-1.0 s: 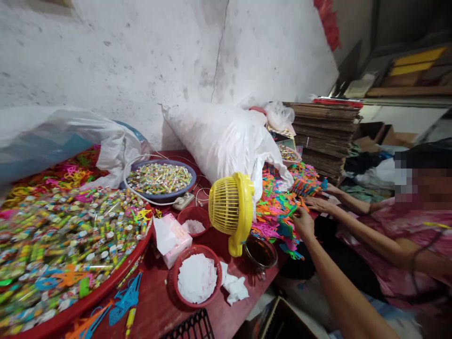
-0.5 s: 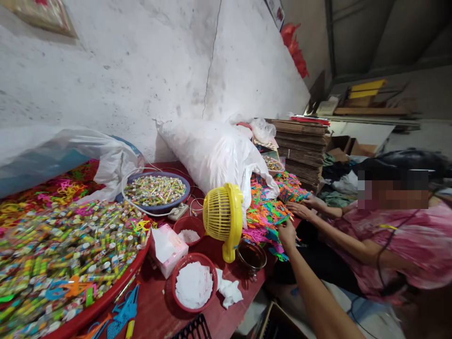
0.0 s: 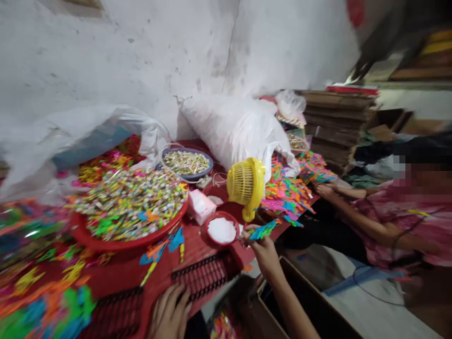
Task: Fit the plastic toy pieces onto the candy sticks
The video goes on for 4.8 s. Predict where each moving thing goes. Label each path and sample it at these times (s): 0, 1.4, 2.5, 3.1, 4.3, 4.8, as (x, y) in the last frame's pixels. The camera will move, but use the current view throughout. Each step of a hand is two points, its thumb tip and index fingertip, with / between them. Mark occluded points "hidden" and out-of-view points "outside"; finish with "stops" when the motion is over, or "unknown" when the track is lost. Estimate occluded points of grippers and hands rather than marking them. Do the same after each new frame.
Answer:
green and blue toy candy sticks: (262, 231) (195, 263) (189, 268) (183, 274) hidden hidden
left hand: (185, 306)/(191, 292) (176, 312)/(188, 298) (175, 315)/(187, 301) (174, 317)/(188, 307) unknown
right hand: (246, 234)/(246, 230) (177, 273)/(179, 270) (171, 276)/(177, 271) (178, 280)/(174, 277) (304, 211)/(304, 216) (271, 187)/(273, 190)

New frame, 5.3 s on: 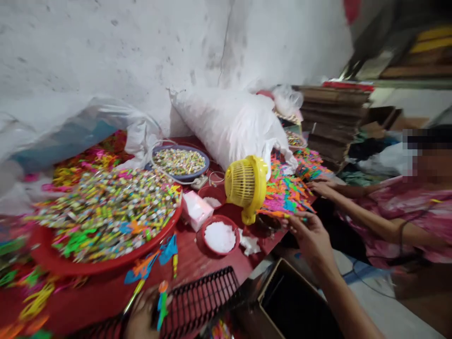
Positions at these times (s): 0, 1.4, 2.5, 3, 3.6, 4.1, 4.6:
black plastic slotted rack: (196, 299) (197, 317) hidden hidden (199, 304) (213, 296) (207, 295)
green and blue toy candy sticks: (162, 305) (167, 300) hidden hidden (165, 306) (168, 300) (170, 299)
orange toy candy stick: (277, 215) (171, 316) hidden hidden (173, 320) (175, 312) (177, 310)
pink and green toy candy sticks: hidden hidden hidden hidden (271, 211) (191, 270) (179, 317)
left hand: (167, 298)/(169, 296) (159, 309)/(170, 296) unknown
right hand: (288, 216)/(294, 214) outside/(157, 334) (283, 196)/(281, 201) (277, 178)/(281, 180) (256, 220)/(257, 220) (176, 288)/(180, 291) (175, 303)/(163, 296)

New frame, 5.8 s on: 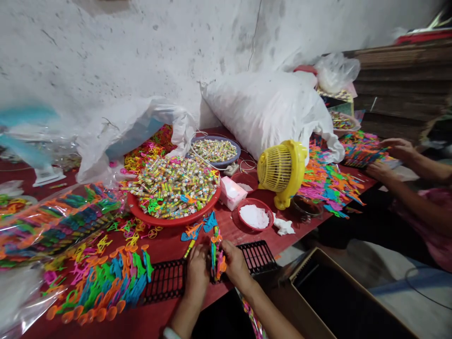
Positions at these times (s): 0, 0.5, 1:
pink and green toy candy sticks: (223, 262) (219, 247) (238, 238)
right hand: (219, 253)/(215, 254) (218, 244)/(216, 249) (227, 244)/(226, 243)

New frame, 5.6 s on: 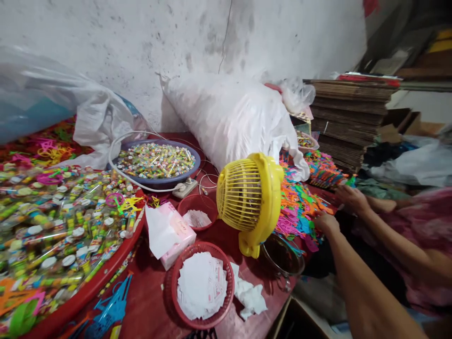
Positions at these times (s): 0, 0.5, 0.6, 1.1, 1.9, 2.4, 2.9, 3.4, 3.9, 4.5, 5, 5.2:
pink and orange toy candy sticks: hidden hidden hidden (285, 335) outside outside outside outside outside hidden outside outside

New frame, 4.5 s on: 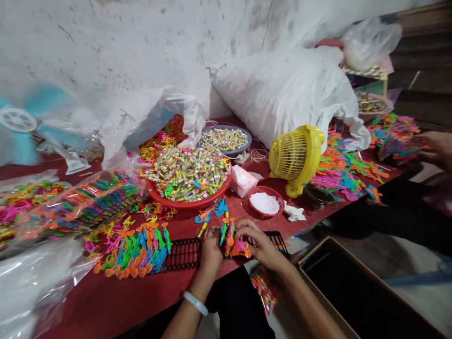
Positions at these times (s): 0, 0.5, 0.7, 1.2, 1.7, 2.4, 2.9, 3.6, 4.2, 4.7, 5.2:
black plastic slotted rack: (272, 242) (275, 242) (272, 245) (258, 247) (257, 244) (261, 244) (258, 240) (259, 243) (255, 244) (245, 243) (259, 245)
pink and orange toy candy sticks: (241, 248) (242, 246) (238, 245) (240, 247) (240, 247) (244, 237) (240, 236) (241, 242) (242, 256) (260, 239) (236, 277)
left hand: (222, 237)/(227, 232) (223, 239)/(228, 233) (223, 238)/(228, 233) (221, 238)/(227, 232) (219, 238)/(226, 230) (221, 239)/(227, 232) (222, 238)/(228, 233) (223, 238)/(228, 234) (221, 238)/(227, 234) (214, 240)/(221, 232) (238, 284)/(236, 279)
right hand: (238, 244)/(235, 240) (235, 247)/(234, 244) (236, 246)/(237, 232) (226, 256)/(226, 254) (228, 253)/(229, 256) (239, 257)/(238, 254) (247, 250)/(248, 250) (240, 251)/(235, 243) (239, 255)/(234, 248) (254, 253)/(253, 254) (241, 295)/(239, 294)

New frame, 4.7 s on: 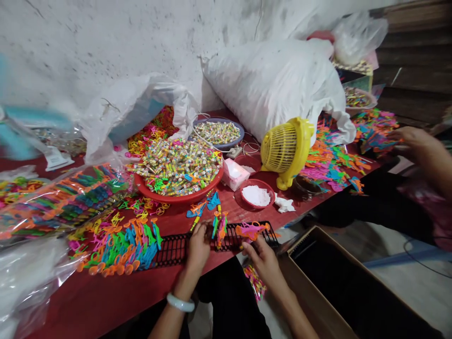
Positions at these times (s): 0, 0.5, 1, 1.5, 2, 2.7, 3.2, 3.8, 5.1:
black plastic slotted rack: (237, 235) (249, 236) (249, 236) (249, 236) (249, 236) (249, 236) (247, 236) (250, 243) (227, 257)
green and blue toy candy sticks: (215, 226) (215, 226) (215, 226) (215, 226) (215, 226) (215, 226) (214, 227) (214, 230) (203, 222)
orange toy candy stick: (222, 230) (222, 231) (222, 231) (222, 231) (222, 231) (222, 231) (220, 232) (220, 236) (214, 219)
pink and orange toy candy sticks: (250, 231) (227, 268) (224, 270) (239, 249) (240, 241) (236, 234) (226, 234) (226, 238) (222, 217)
left hand: (205, 234)/(213, 225) (228, 275)/(227, 270) (234, 275)/(230, 277) (207, 254)/(202, 244) (215, 245)/(212, 236) (213, 251)/(220, 245) (212, 252)/(219, 242) (214, 253)/(218, 241) (215, 237)/(213, 222)
right hand: (244, 244)/(244, 246) (232, 285)/(230, 284) (235, 291)/(235, 300) (240, 271)/(239, 269) (236, 259)/(233, 253) (225, 247)/(226, 247) (225, 248)/(219, 244) (228, 251)/(229, 236) (232, 274)/(233, 265)

